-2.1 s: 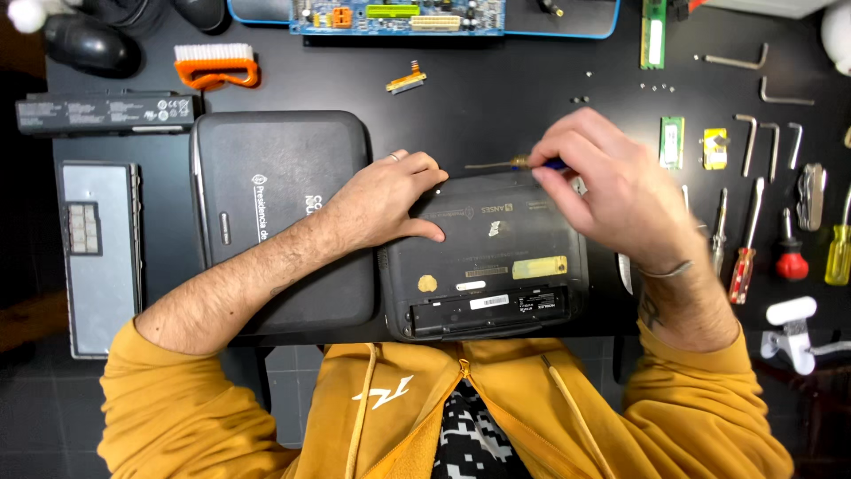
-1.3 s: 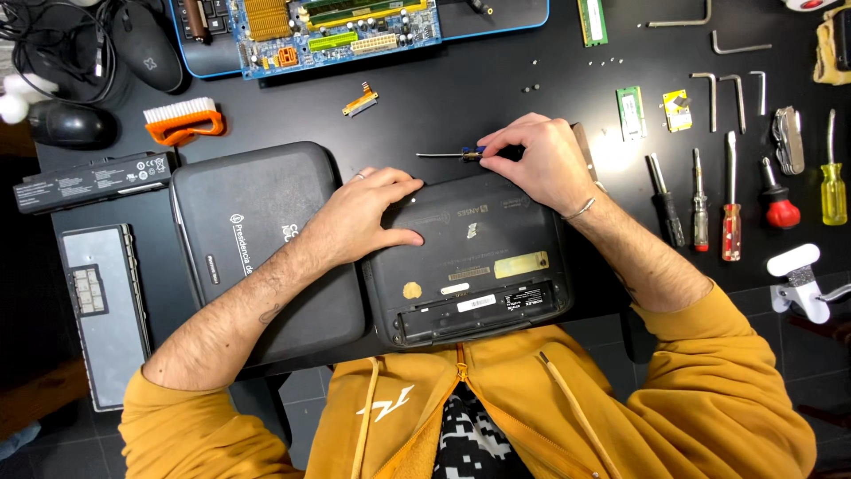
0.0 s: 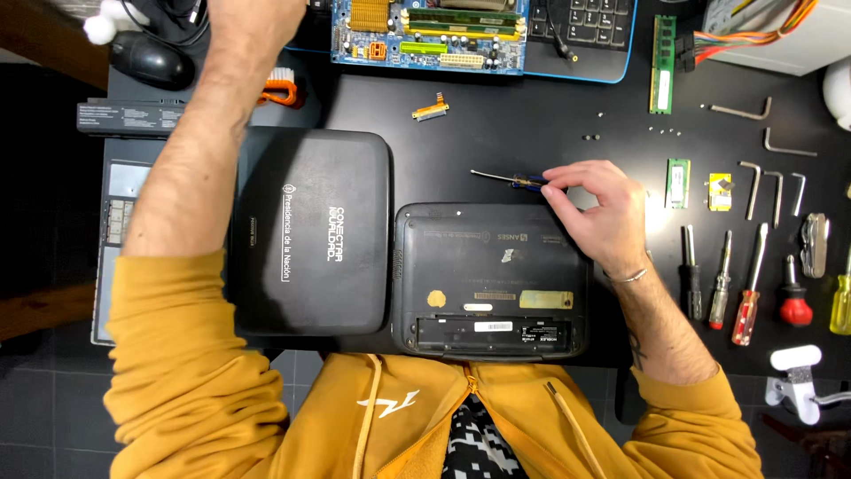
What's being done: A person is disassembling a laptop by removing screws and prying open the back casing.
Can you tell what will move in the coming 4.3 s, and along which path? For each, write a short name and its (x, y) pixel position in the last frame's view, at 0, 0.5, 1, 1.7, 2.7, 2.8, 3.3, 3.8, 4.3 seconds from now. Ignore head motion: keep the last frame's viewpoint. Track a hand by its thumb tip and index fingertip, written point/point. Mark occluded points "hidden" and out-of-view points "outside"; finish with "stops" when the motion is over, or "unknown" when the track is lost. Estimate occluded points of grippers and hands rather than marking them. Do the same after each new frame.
brown pen-shaped magnetic tool: hidden hidden (426, 109) (483, 192) (613, 190) (623, 193) (703, 198) (693, 202) (675, 207)
left hand: (322, 41)/(331, 42) (320, 22)/(310, 24) (401, 130)/(370, 118) (433, 248)/(433, 220) (548, 193)/(550, 195) (562, 191)/(562, 193) (547, 141)/(541, 148) (563, 109)/(573, 124) (540, 100)/(545, 104)
right hand: (547, 185)/(549, 189) (549, 185)/(548, 189) (493, 202)/(495, 173) (473, 203)/(464, 195) (594, 196)/(578, 181) (604, 198)/(588, 184) (691, 196)/(670, 191) (678, 199)/(660, 197) (650, 206)/(650, 192)

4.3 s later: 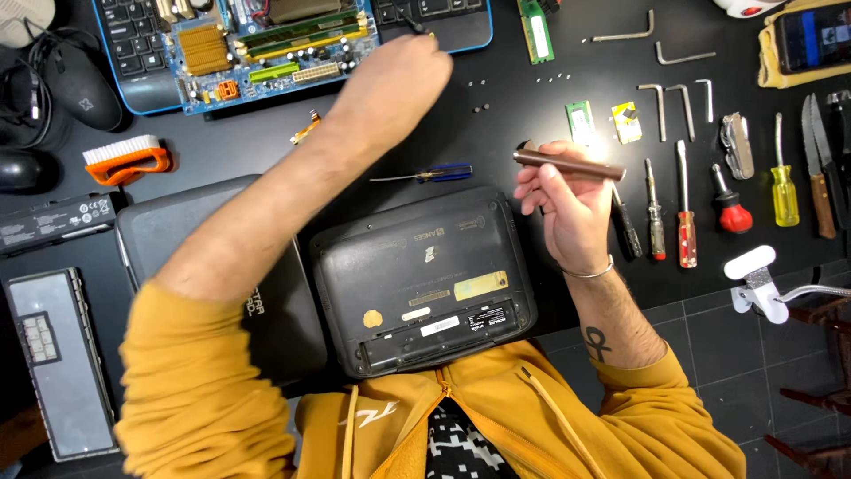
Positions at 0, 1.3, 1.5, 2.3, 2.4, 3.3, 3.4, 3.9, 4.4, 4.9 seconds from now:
brown pen-shaped magnetic tool: (569, 164) (226, 136) stops
wooden-handled serrated knife: (534, 193) (534, 193) (534, 193) (534, 193) (534, 193) (534, 193) (534, 193) (534, 193) (562, 189) (545, 181)
left hand: (417, 89)/(424, 91) (214, 145)/(210, 131) (207, 142)/(204, 127) (217, 129)/(213, 108) (252, 128)/(249, 111) (439, 318)/(440, 206) (436, 319)/(441, 207) (433, 321)/(437, 193) (432, 320)/(431, 201) (451, 289)/(448, 200)
right hand: (549, 168)/(546, 153) (439, 219)/(434, 192) (440, 216)/(435, 192) (463, 153)/(454, 155) (452, 158)/(445, 157) (450, 177)/(451, 160) (455, 179)/(457, 156) (549, 185)/(579, 194) (561, 213)/(578, 215) (503, 196)/(510, 184)

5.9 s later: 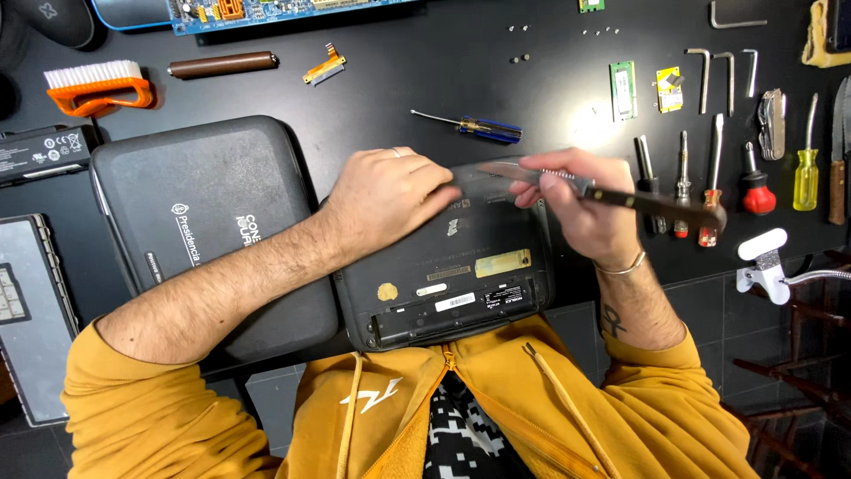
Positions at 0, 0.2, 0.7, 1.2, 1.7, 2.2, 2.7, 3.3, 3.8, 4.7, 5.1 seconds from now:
wooden-handled serrated knife: (594, 192) (568, 205) (553, 211) (556, 212) (526, 238) (575, 129) (577, 162) (561, 203) (512, 245) (579, 144) (581, 167)
left hand: (451, 183)/(447, 176) (460, 209)/(455, 170) (454, 219)/(451, 162) (459, 220)/(471, 169) (460, 218)/(466, 151) (461, 220)/(464, 150) (457, 222)/(461, 154) (459, 223)/(463, 157) (460, 223)/(465, 153) (458, 224)/(464, 139) (460, 223)/(463, 139)
right hand: (543, 173)/(521, 167) (517, 185)/(512, 179) (510, 188)/(504, 188) (507, 188)/(501, 190) (487, 199)/(497, 211) (510, 148)/(505, 162) (518, 159)/(506, 162) (513, 182)/(492, 182) (486, 202)/(475, 195) (515, 154)/(498, 157) (514, 163)/(497, 165)

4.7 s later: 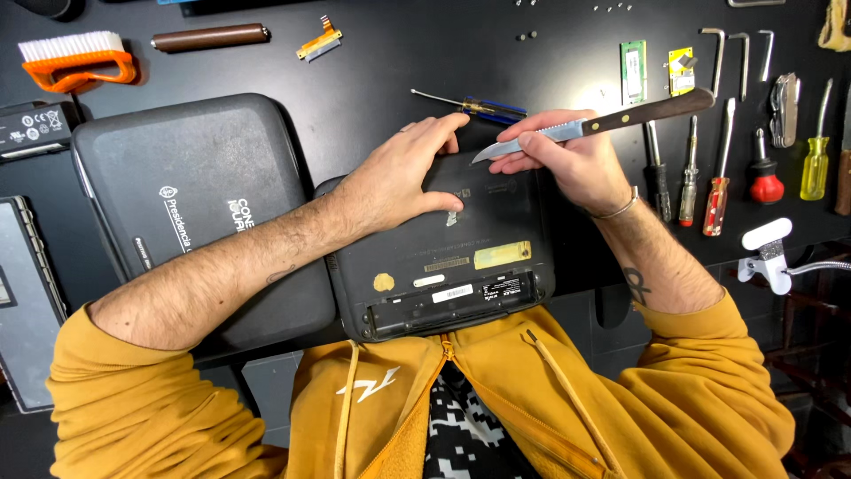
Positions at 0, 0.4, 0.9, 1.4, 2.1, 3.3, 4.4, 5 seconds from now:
wooden-handled serrated knife: (589, 126) (590, 151) (589, 164) (594, 147) (513, 215) (591, 123) (591, 156) (595, 162)
right hand: (519, 137)/(502, 140) (518, 146)/(500, 148) (523, 155)/(504, 156) (525, 143)/(504, 147) (498, 181)/(483, 178) (521, 133)/(501, 139) (525, 146)/(504, 149) (529, 148)/(509, 151)

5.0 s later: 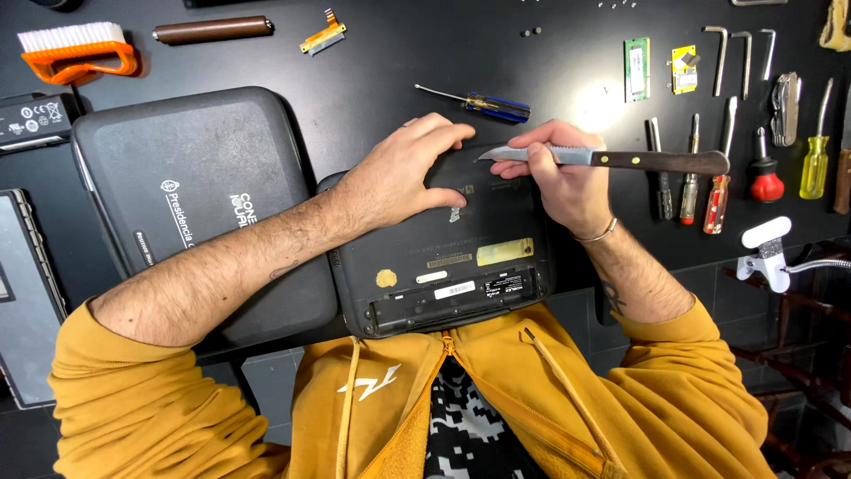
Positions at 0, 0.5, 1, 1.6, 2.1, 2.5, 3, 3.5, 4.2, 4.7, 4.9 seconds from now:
blue-handled screwdriver: (473, 101) (473, 101) (473, 101) (473, 101) (473, 101) (473, 101) (473, 101) (473, 101) (479, 104) (515, 103) (525, 143)
wooden-handled serrated knife: (596, 158) (594, 150) (600, 159) (596, 192) (635, 184) (664, 125) (600, 156) (599, 161) hidden hidden hidden
left hand: (460, 204)/(470, 131) (463, 202)/(472, 150) (469, 193)/(478, 155) (486, 158)/(477, 155) (477, 162)/(469, 158) (333, 88)/(353, 80) (491, 42)/(496, 49) (497, 33)/(505, 31) (449, 102)/(462, 79) (482, 132)/(458, 121) (505, 157)/(506, 123)
right hand: (530, 143)/(510, 146) (528, 139)/(506, 143) (535, 144)/(514, 147) (535, 164)/(521, 167) (570, 154)/(547, 163) (637, 147)/(646, 136) (600, 161)/(610, 149) (600, 158)/(607, 147) (520, 116)/(527, 86) (532, 115)/(530, 99) (542, 141)/(539, 127)

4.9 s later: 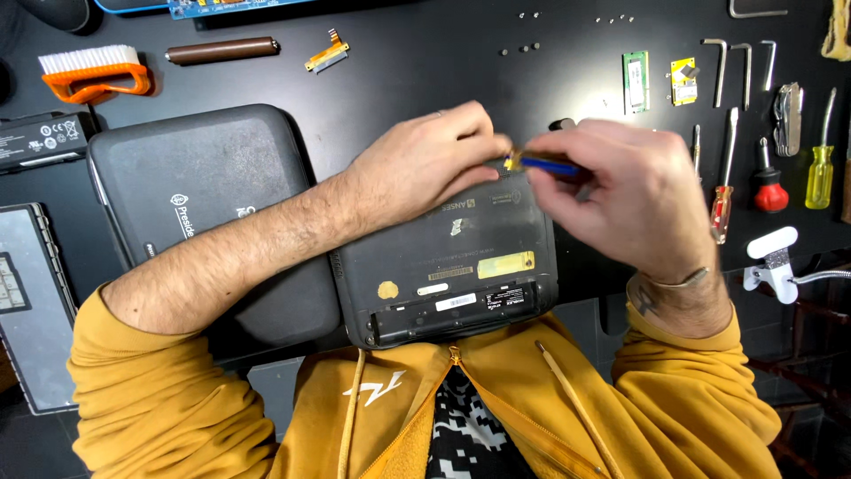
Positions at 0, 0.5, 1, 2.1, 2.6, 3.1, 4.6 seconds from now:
blue-handled screwdriver: (521, 161) (509, 162) (505, 162) (498, 170) stops
left hand: (502, 175)/(502, 142) (492, 178)/(470, 184) (490, 176)/(480, 180) (487, 180)/(477, 187) (486, 178)/(479, 187) (491, 178)/(487, 184) (474, 165)/(489, 179)
right hand: (536, 160)/(533, 147) (494, 164)/(519, 155) (489, 164)/(515, 154) (485, 183)/(545, 177) (486, 178)/(537, 171) (515, 169)/(531, 174) (482, 180)/(544, 192)

